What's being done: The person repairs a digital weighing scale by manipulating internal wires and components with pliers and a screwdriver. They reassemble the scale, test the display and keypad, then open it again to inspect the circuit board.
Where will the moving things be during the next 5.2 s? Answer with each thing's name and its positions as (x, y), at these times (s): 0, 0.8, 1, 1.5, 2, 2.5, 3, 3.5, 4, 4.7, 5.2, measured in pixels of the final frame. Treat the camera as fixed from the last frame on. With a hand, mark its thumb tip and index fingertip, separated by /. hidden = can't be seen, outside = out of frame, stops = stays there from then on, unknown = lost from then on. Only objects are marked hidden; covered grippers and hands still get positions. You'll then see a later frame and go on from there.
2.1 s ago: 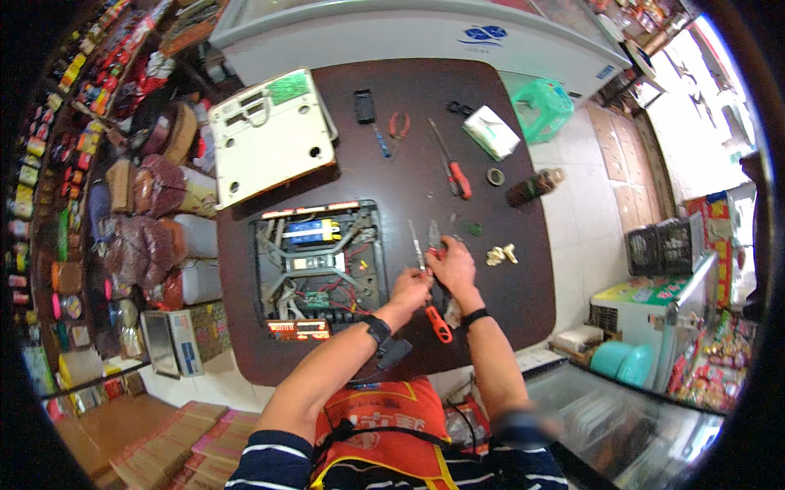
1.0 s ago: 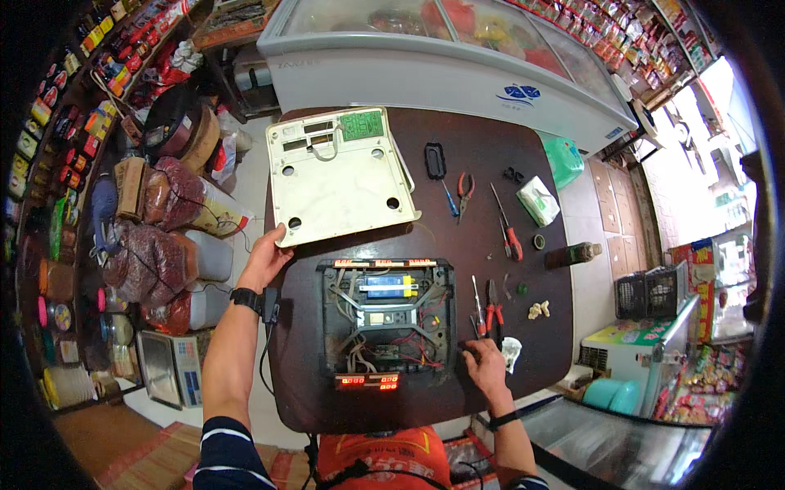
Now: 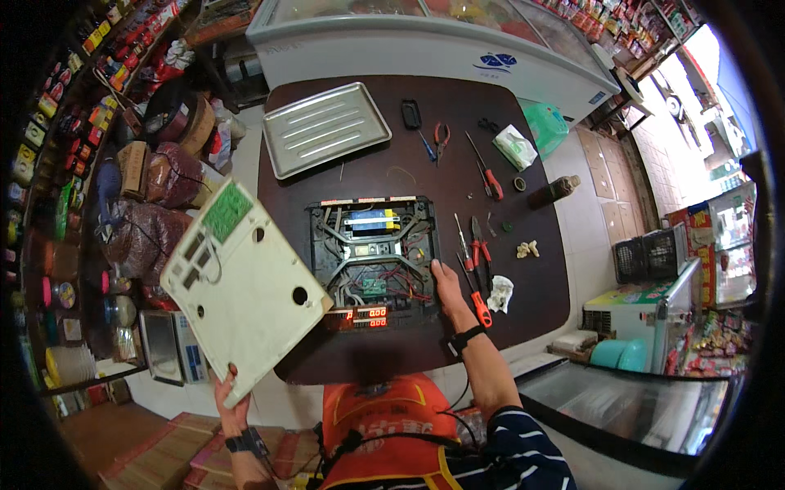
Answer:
cream plastic scale cover with keypad: (243, 289) (358, 362) (384, 363) (384, 352) (386, 353) (390, 353) (388, 351) (389, 350) (390, 346) (376, 351) (382, 356)
black scale base with battery and wiring: (373, 262) (379, 219) stops
left hand: (227, 373)/(225, 360) (302, 425)/(305, 418) (321, 419)/(327, 413) (331, 394)/(323, 388) (358, 336)/(353, 314) (369, 320)/(375, 311) (365, 278)/(366, 276) (366, 265)/(361, 255) (374, 253)/(373, 246) (366, 246)/(364, 243) (368, 243)/(366, 241)
right hand: (437, 261)/(424, 264) (437, 226)/(440, 216) (419, 283)/(416, 272) (392, 324)/(383, 311) (387, 332)/(385, 328) (389, 318)/(386, 296) (375, 295)/(374, 303) (373, 277)/(372, 284) (385, 279)/(386, 273) (421, 330)/(411, 326) (423, 330)/(413, 326)

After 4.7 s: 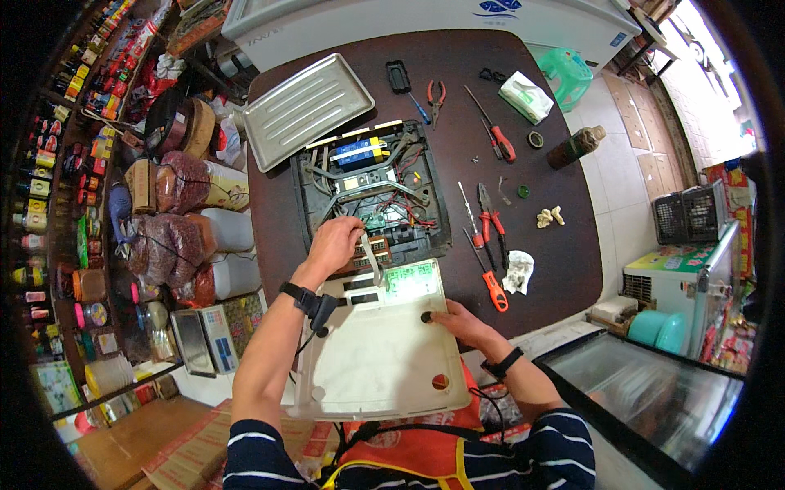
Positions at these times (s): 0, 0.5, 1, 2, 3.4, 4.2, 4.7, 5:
left hand: (359, 230)/(358, 226) (362, 226)/(361, 224) (366, 225)/(365, 223) (364, 230)/(362, 228) (363, 232)/(359, 224) (336, 237)/(329, 234) (294, 334)/(281, 299) (317, 338)/(309, 315)
right hand: (429, 315)/(420, 310) (426, 318)/(418, 313) (423, 311)/(415, 304) (419, 315)/(410, 304) (418, 314)/(408, 302) (420, 312)/(410, 300) (440, 307)/(430, 300) (447, 309)/(441, 304)

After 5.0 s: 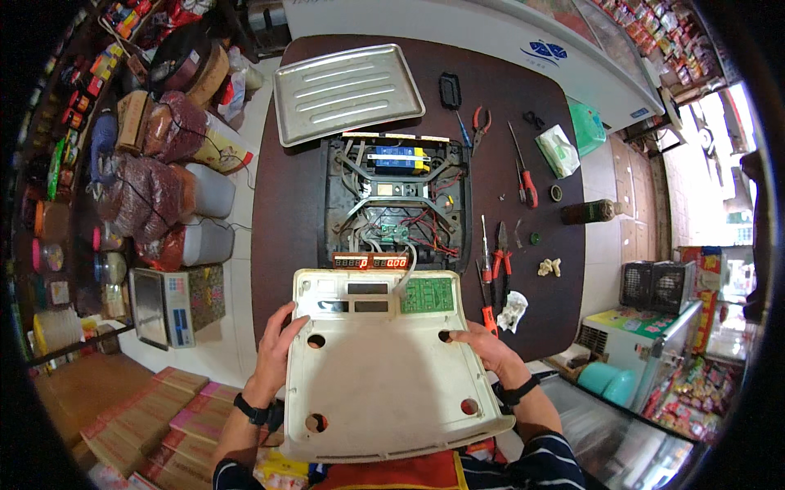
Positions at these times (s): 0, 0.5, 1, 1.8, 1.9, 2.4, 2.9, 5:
cream plastic scale cover with keypad: (386, 363) (394, 363) (396, 361) (397, 368) (397, 368) (399, 219) (391, 201) (396, 202)
left hand: (307, 343)/(304, 317) (303, 340)/(303, 323) (308, 342)/(302, 326) (309, 339)/(306, 317) (309, 340)/(305, 319) (305, 282)/(297, 269) (314, 219)/(309, 214) (319, 253)/(310, 238)
right hand: (447, 336)/(437, 328) (474, 309)/(454, 328) (471, 298)/(458, 313) (460, 308)/(462, 316) (460, 307)/(460, 312) (487, 277)/(461, 290) (455, 264)/(461, 242) (427, 266)/(476, 235)

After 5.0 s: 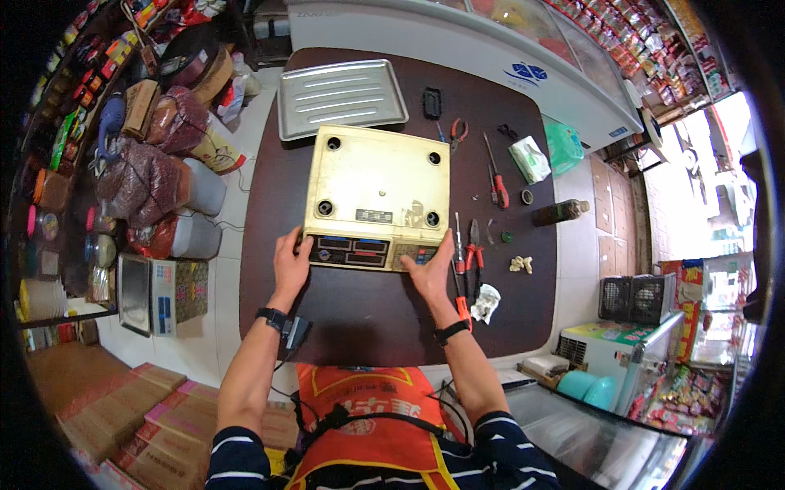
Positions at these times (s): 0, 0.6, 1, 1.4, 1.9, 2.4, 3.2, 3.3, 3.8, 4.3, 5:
left hand: (307, 240)/(299, 227) (306, 251)/(301, 242) stops

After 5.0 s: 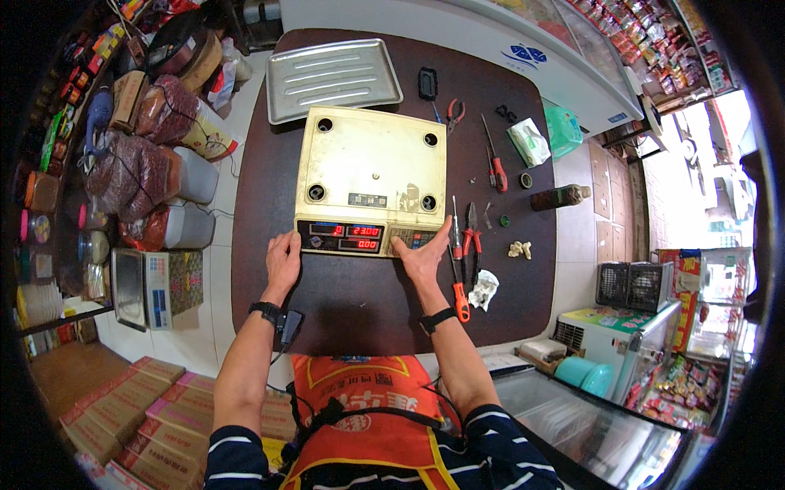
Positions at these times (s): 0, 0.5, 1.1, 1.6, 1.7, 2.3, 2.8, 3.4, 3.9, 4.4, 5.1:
right hand: (394, 239)/(453, 218) (400, 245)/(449, 216) (404, 241)/(448, 215) (411, 241)/(446, 214) (410, 241)/(445, 215) (395, 236)/(449, 216) (396, 235)/(448, 216) (403, 234)/(447, 213) stops

